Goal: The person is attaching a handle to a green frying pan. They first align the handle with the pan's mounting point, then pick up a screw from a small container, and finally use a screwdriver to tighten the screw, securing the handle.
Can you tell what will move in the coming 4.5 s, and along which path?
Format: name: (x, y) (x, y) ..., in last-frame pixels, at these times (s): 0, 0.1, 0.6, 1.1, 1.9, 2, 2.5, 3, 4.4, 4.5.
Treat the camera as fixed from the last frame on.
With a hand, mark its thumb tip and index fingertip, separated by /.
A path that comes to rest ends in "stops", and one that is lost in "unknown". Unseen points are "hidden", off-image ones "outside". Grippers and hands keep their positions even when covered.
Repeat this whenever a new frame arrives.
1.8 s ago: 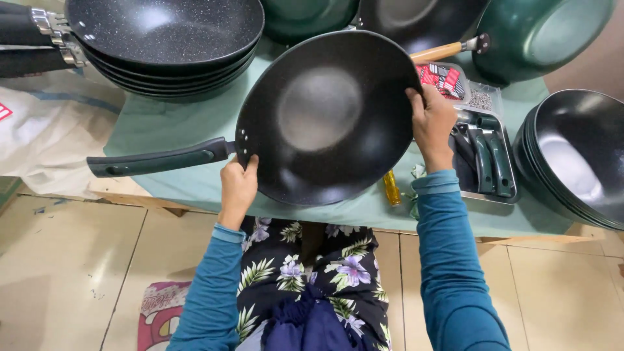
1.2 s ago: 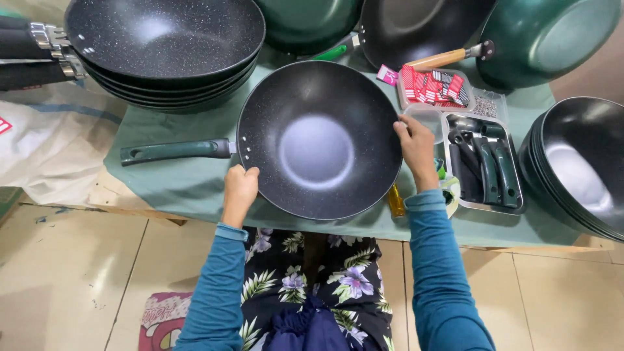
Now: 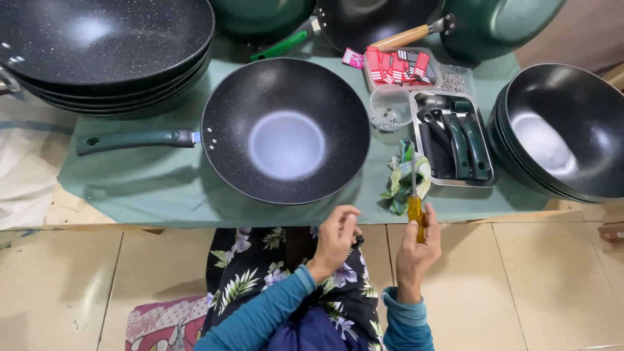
yellow-handled screwdriver: (414, 201) (425, 203) (402, 185) (411, 184) (253, 125) (252, 126) (250, 126) (248, 125) (243, 116) (245, 115)
green and white crumpled cloth: (406, 181) (406, 181) (410, 169) (394, 169) stops
left hand: (352, 217)/(358, 214) (382, 221)/(391, 213) (385, 204)/(399, 176) (354, 214)/(375, 205) (202, 152)/(203, 145) (200, 146)/(202, 142) (209, 144)/(210, 145) (208, 142)/(208, 142) stops
right hand: (416, 222)/(428, 204) (426, 225)/(437, 209) (402, 203)/(409, 190) (422, 207)/(421, 191) (278, 139)/(272, 123) (279, 140)/(272, 123) (278, 141)/(272, 125) (278, 139)/(269, 123) (284, 115)/(280, 92) (284, 112)/(283, 99)

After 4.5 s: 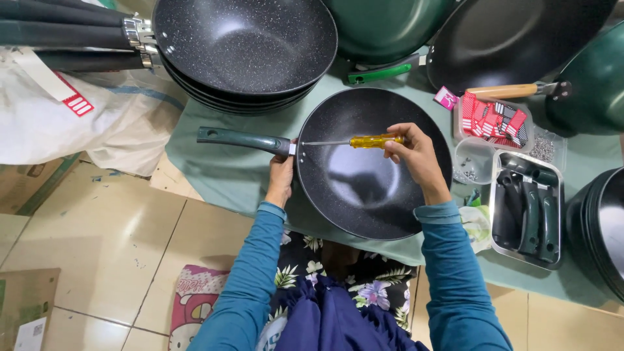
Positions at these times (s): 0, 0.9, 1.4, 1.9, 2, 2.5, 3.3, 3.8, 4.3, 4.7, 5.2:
right hand: (385, 144)/(387, 130) (386, 145)/(387, 134) (385, 147)/(387, 132) (388, 149)/(388, 138) (387, 149)/(388, 138) (389, 149)/(389, 139) (395, 146)/(392, 137) (399, 146)/(395, 135) (396, 144)/(389, 140) stops

